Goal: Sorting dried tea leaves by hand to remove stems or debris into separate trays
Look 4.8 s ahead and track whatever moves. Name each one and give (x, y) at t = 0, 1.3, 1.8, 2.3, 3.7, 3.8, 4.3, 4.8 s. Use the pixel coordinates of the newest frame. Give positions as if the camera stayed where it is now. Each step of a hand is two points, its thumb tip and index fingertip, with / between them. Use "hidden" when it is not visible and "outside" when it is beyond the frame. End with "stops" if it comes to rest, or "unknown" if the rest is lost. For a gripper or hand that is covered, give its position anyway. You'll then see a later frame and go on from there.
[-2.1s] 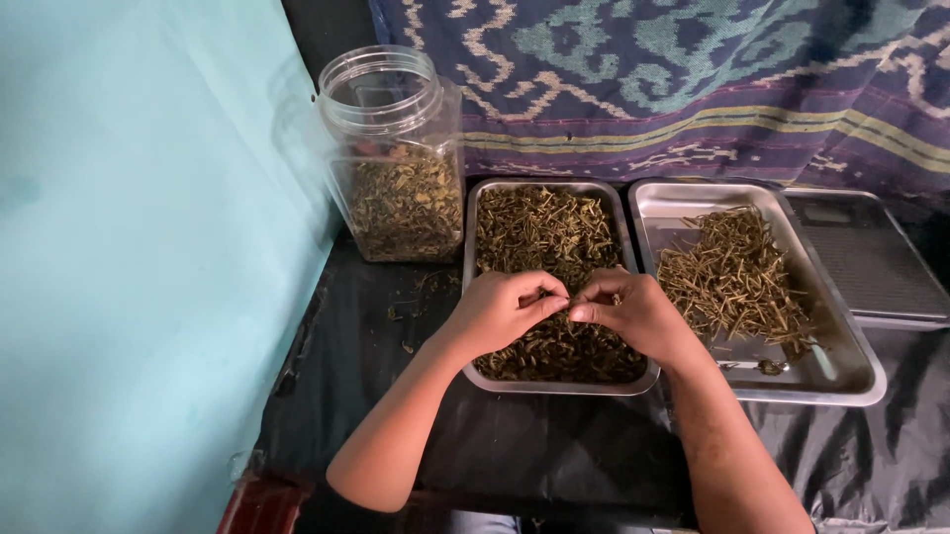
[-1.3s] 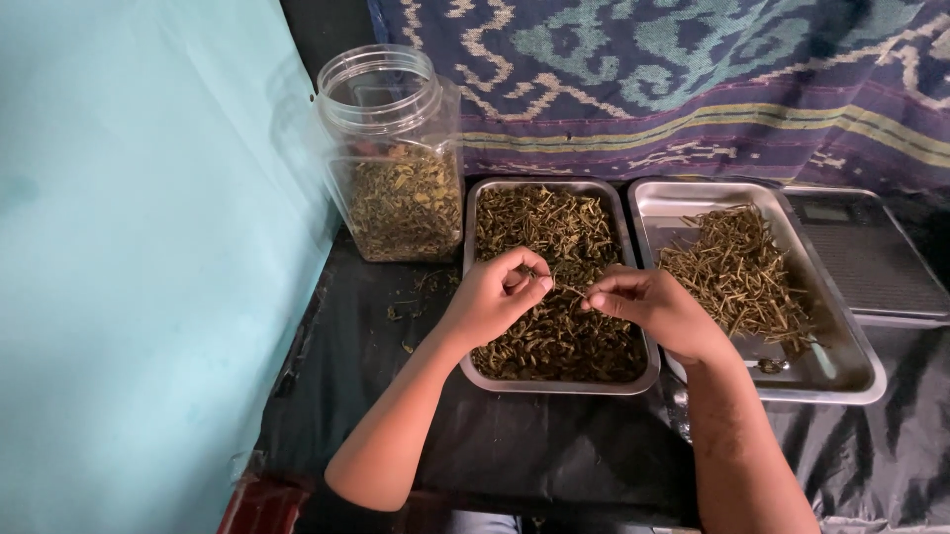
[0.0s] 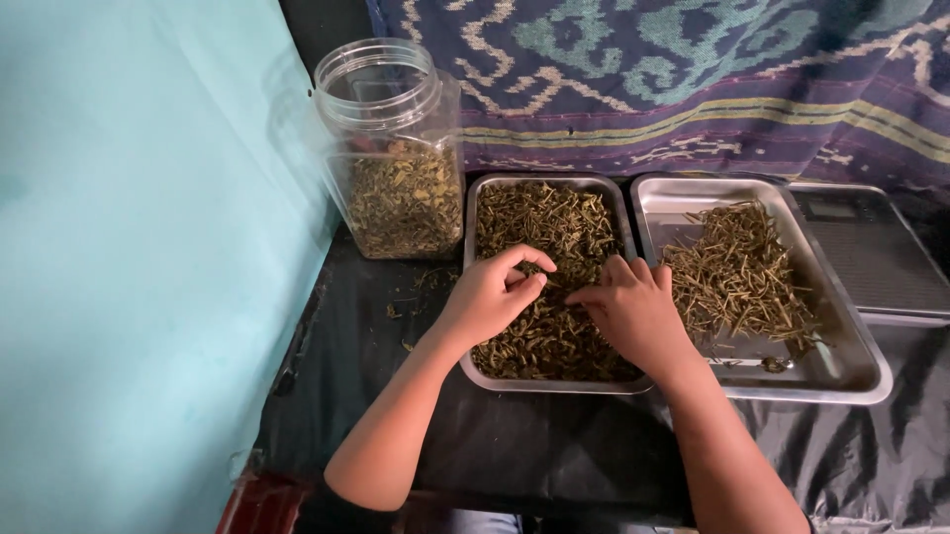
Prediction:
small bunch of dried tea leaves: (524, 271) (520, 274) (518, 273) (520, 277) (526, 295) (523, 290) (516, 283) (512, 282)
left hand: (539, 280)/(553, 272) (535, 276)/(538, 268) (529, 276)/(534, 269) (530, 279)/(537, 272) (534, 298)/(538, 304) (535, 294)/(538, 299) (546, 284)/(551, 284) (540, 278)/(549, 280)
right hand: (587, 306)/(584, 301) (741, 251)/(781, 201) (583, 298)/(589, 288) (587, 273)/(574, 281) (563, 343)/(579, 323) (572, 327)/(584, 321) (595, 295)/(593, 296) (578, 300)/(577, 289)

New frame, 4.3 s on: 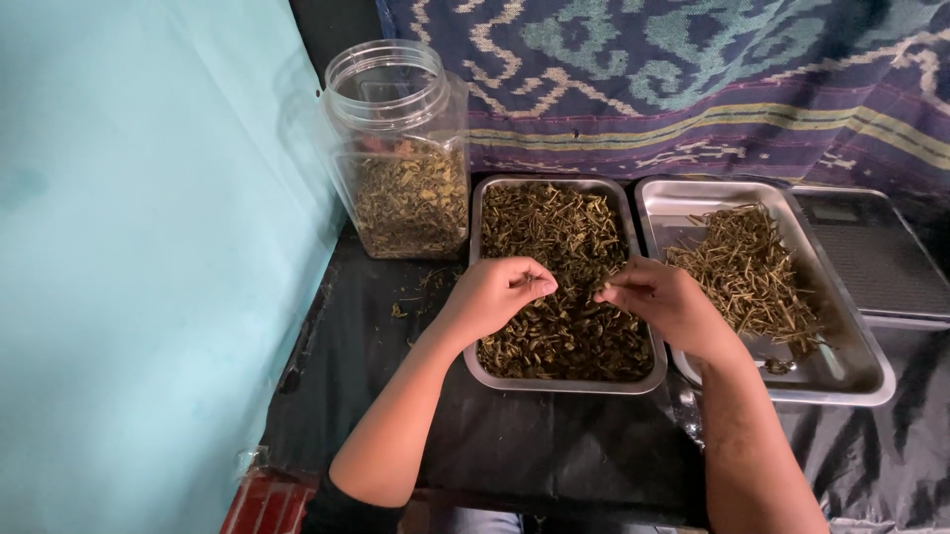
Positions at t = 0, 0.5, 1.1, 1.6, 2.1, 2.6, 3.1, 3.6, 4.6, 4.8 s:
left hand: (551, 283)/(555, 284) (544, 277)/(554, 279) (540, 276)/(557, 275) (539, 311)/(547, 310) (524, 299)/(525, 312) (544, 291)/(543, 292) (548, 280)/(548, 283) (542, 280)/(546, 283) (547, 312)/(558, 314) (548, 306)/(557, 308)
right hand: (599, 295)/(597, 296) (582, 300)/(580, 289) (577, 319)/(579, 305) (585, 281)/(584, 280) (574, 314)/(572, 298) (568, 304)/(575, 300) (576, 296)/(579, 287) (570, 310)/(582, 306) (628, 286)/(624, 267) (572, 310)/(575, 308)

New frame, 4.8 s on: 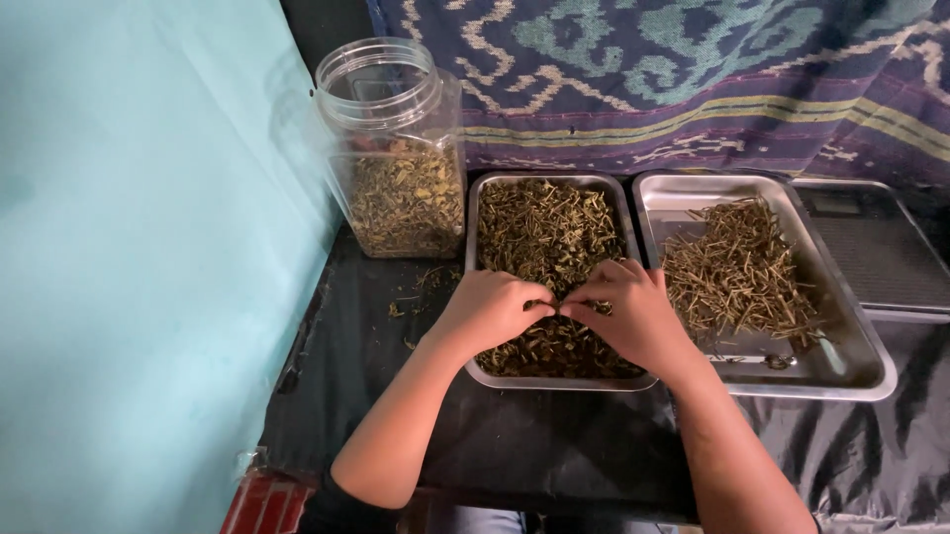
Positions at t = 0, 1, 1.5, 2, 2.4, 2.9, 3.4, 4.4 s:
right hand: (567, 307)/(571, 305) (581, 323)/(577, 306) (581, 325)/(577, 313) (603, 288)/(609, 283) (718, 256)/(731, 220) (579, 310)/(582, 297) (591, 289)/(591, 276) (594, 300)/(592, 284)

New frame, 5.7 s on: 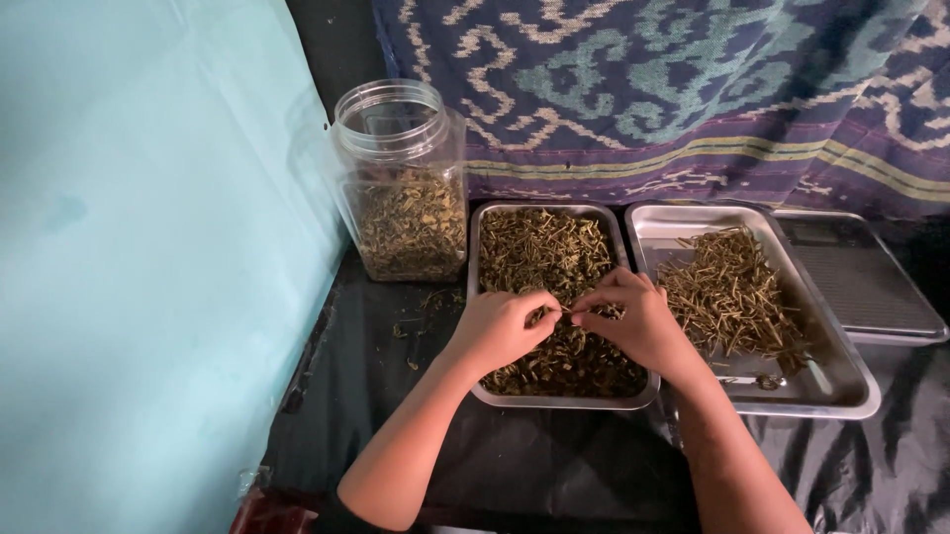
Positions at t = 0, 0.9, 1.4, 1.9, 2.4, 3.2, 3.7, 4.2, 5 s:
left hand: (556, 312)/(555, 315) (559, 309)/(568, 290) (552, 300)/(548, 300) (546, 299)/(546, 288) (536, 330)/(546, 319) (429, 227)/(403, 181) (452, 237)/(470, 231) (542, 326)/(544, 327) (552, 307)/(550, 299)
right hand: (574, 316)/(579, 311) (577, 306)/(574, 303) (575, 310)/(575, 310) (668, 268)/(674, 259) (650, 327)/(625, 305) (581, 332)/(572, 314) (586, 328)/(578, 308) (555, 360)/(569, 332) (567, 326)/(576, 313)

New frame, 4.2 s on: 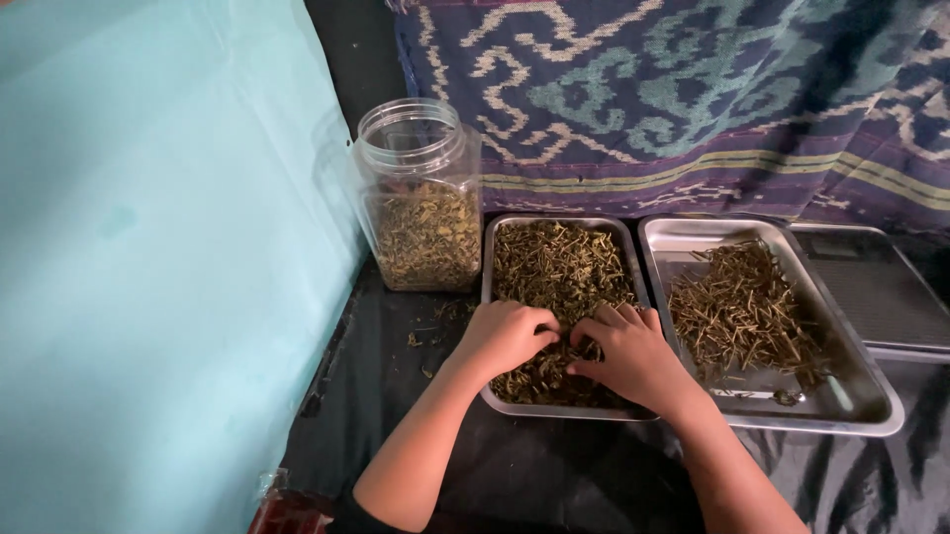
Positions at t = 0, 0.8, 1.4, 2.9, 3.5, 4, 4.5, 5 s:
left hand: (552, 336)/(554, 338) (562, 318)/(560, 310) (546, 308)/(540, 313) (557, 345)/(567, 340) (552, 339)/(552, 341) (551, 337)/(553, 339) (536, 362)/(536, 357) (548, 355)/(537, 358)
right hand: (565, 371)/(580, 344) (577, 337)/(586, 325) (549, 367)/(552, 349) (723, 293)/(717, 265) (617, 352)/(609, 340) (608, 354)/(603, 348) (565, 373)/(559, 364) (556, 376)/(559, 368)

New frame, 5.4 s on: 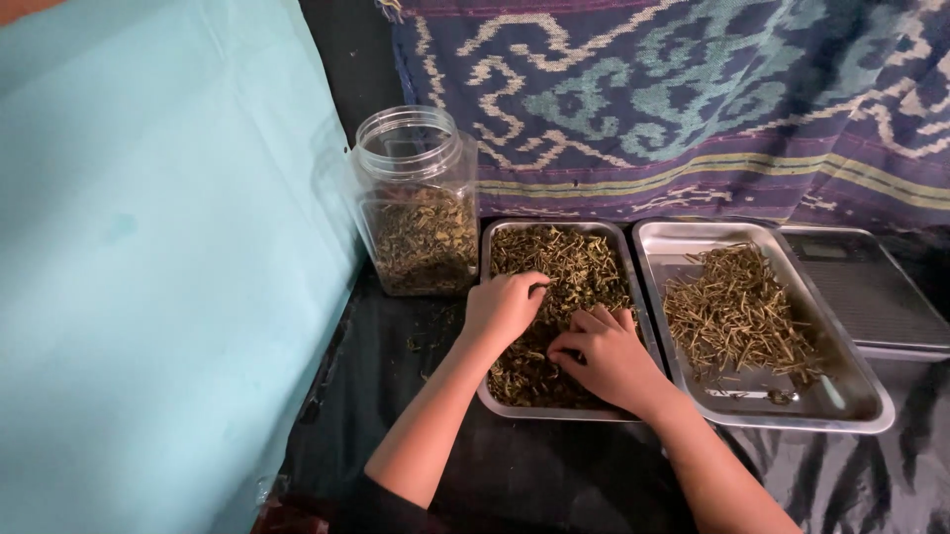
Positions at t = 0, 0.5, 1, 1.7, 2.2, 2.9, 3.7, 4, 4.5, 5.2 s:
dried tea stem: hidden hidden hidden hidden hidden hidden (572, 287) (587, 309) (634, 275) hidden
left hand: (539, 293)/(546, 287) (566, 278)/(557, 281) (557, 270)/(568, 269) (557, 281)/(555, 286) (571, 308)/(569, 313) (560, 284)/(567, 285) (569, 288)/(569, 292) (582, 314)/(579, 312) (544, 288)/(548, 291) (557, 281)/(543, 300)
right hand: (554, 359)/(560, 354) (555, 359)/(563, 351) (568, 346)/(574, 340) (591, 314)/(590, 311) (595, 305)/(593, 299) (714, 289)/(711, 281) (661, 300)/(659, 277) (597, 318)/(599, 303) (642, 289)/(656, 294) (675, 292)/(688, 267)

